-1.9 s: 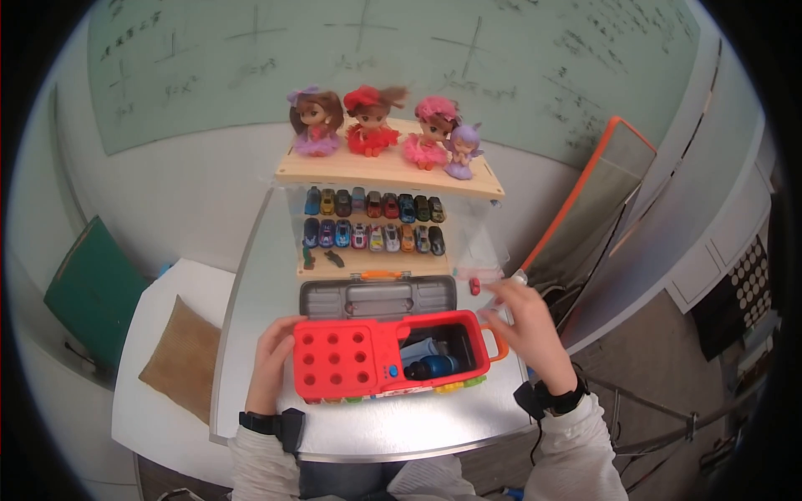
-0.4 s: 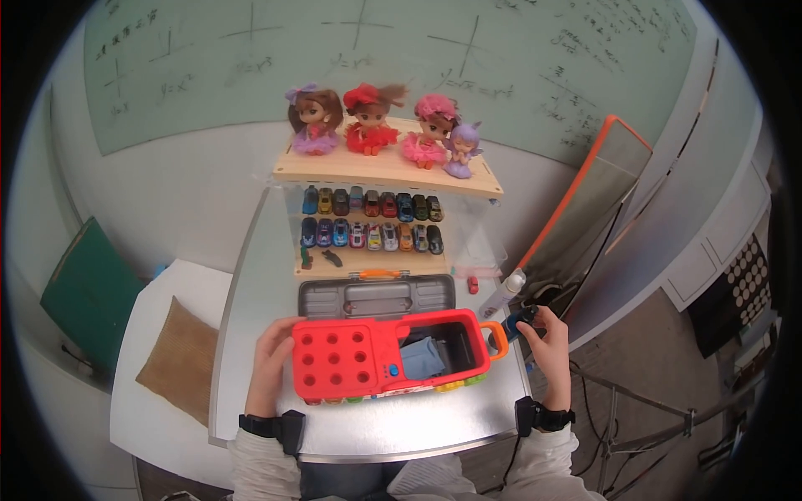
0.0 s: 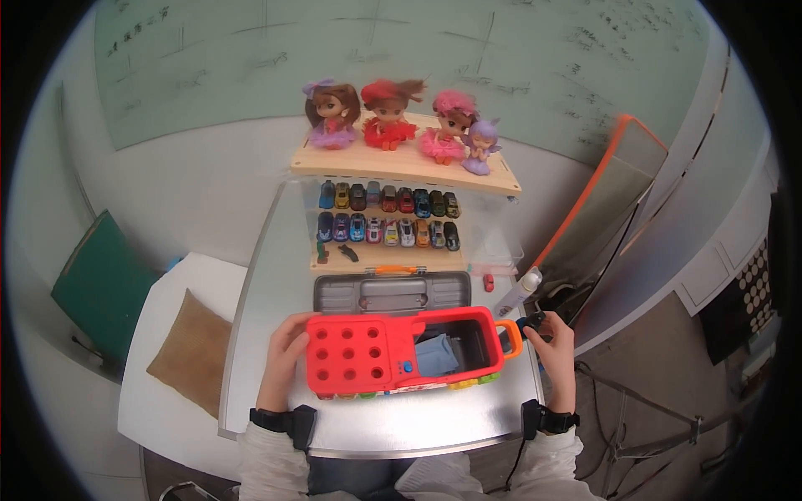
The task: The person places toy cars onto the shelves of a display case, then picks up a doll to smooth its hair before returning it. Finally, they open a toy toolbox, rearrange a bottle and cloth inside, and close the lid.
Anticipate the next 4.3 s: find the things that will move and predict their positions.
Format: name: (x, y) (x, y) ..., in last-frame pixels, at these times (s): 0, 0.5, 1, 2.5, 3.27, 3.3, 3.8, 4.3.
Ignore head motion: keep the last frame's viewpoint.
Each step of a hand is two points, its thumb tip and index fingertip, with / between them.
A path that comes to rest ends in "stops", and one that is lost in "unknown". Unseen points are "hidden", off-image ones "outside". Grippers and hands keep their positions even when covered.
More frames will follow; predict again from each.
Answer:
blue bottle with black cap: (525, 327) (519, 331) (519, 331) (525, 331) (523, 329) (523, 330) (526, 330) (545, 322)
right hand: (529, 330)/(537, 317) (522, 344)/(530, 331) (506, 347)/(516, 335) (502, 343)/(521, 321) (503, 339)/(520, 319) (502, 340)/(520, 320) (513, 337)/(536, 320) (535, 336)/(558, 311)

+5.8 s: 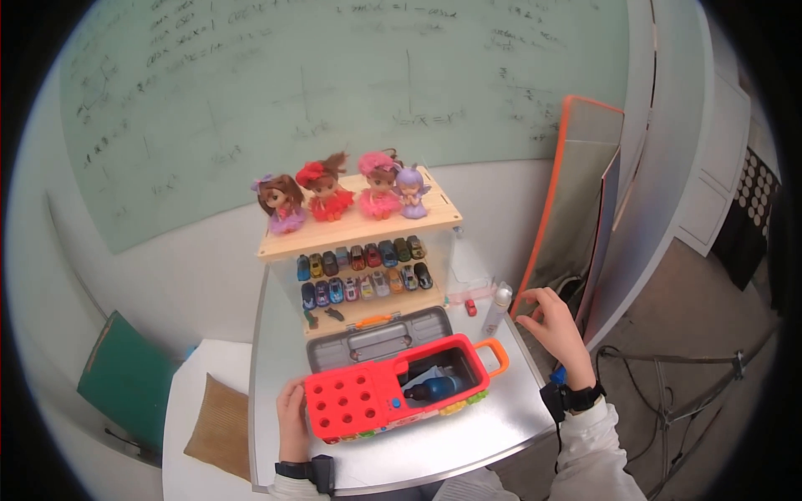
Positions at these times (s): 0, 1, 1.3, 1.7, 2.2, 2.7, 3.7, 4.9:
white spray can: (496, 309) (455, 344) (440, 355) (439, 358) (442, 358) (428, 359) (417, 376) (420, 371)
right hand: (521, 321)/(525, 300) (457, 348)/(464, 324) (442, 361)/(445, 336) (435, 365)/(437, 340) (438, 367)/(437, 344) (421, 371)/(418, 354) (417, 385)/(406, 370) (418, 382)/(416, 368)

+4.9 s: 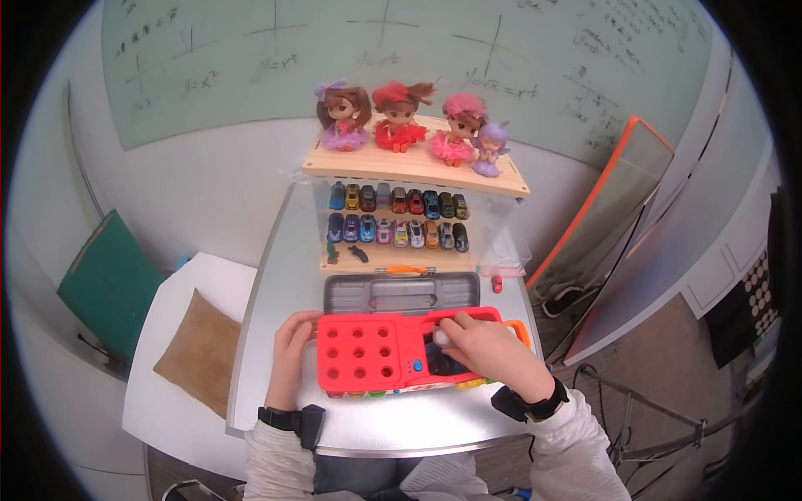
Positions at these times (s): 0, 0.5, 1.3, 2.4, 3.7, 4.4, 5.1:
left hand: (308, 323)/(321, 317) (304, 321)/(319, 315) (314, 325)/(323, 314) (318, 337)/(321, 310) stops
right hand: (448, 349)/(450, 334) (460, 340)/(457, 324) (476, 291)/(481, 289) (529, 295)/(526, 281) (506, 375)/(507, 349) (421, 403)/(426, 380) (419, 398)/(421, 380)

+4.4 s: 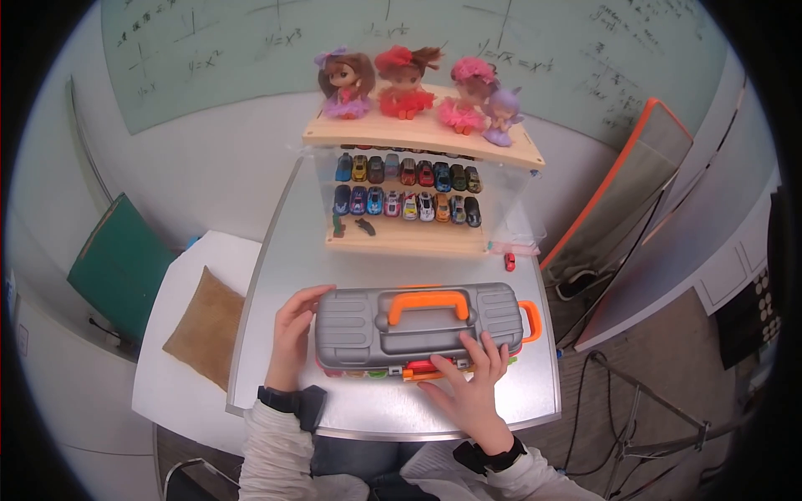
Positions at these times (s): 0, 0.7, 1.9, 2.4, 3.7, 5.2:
red toy toolbox with gray lid: (420, 328) (419, 329) (422, 329) (421, 330) (391, 349) (280, 221)
left hand: (312, 313)/(327, 290) (314, 316)/(328, 288) (315, 314)/(328, 287) (316, 315)/(329, 286) (336, 421)/(292, 352) (291, 279)/(229, 248)
right hand: (424, 386)/(429, 361) (422, 380)/(424, 361) (421, 383)/(413, 372) (421, 382)/(413, 373) (494, 382)/(488, 380) (477, 379)/(472, 377)

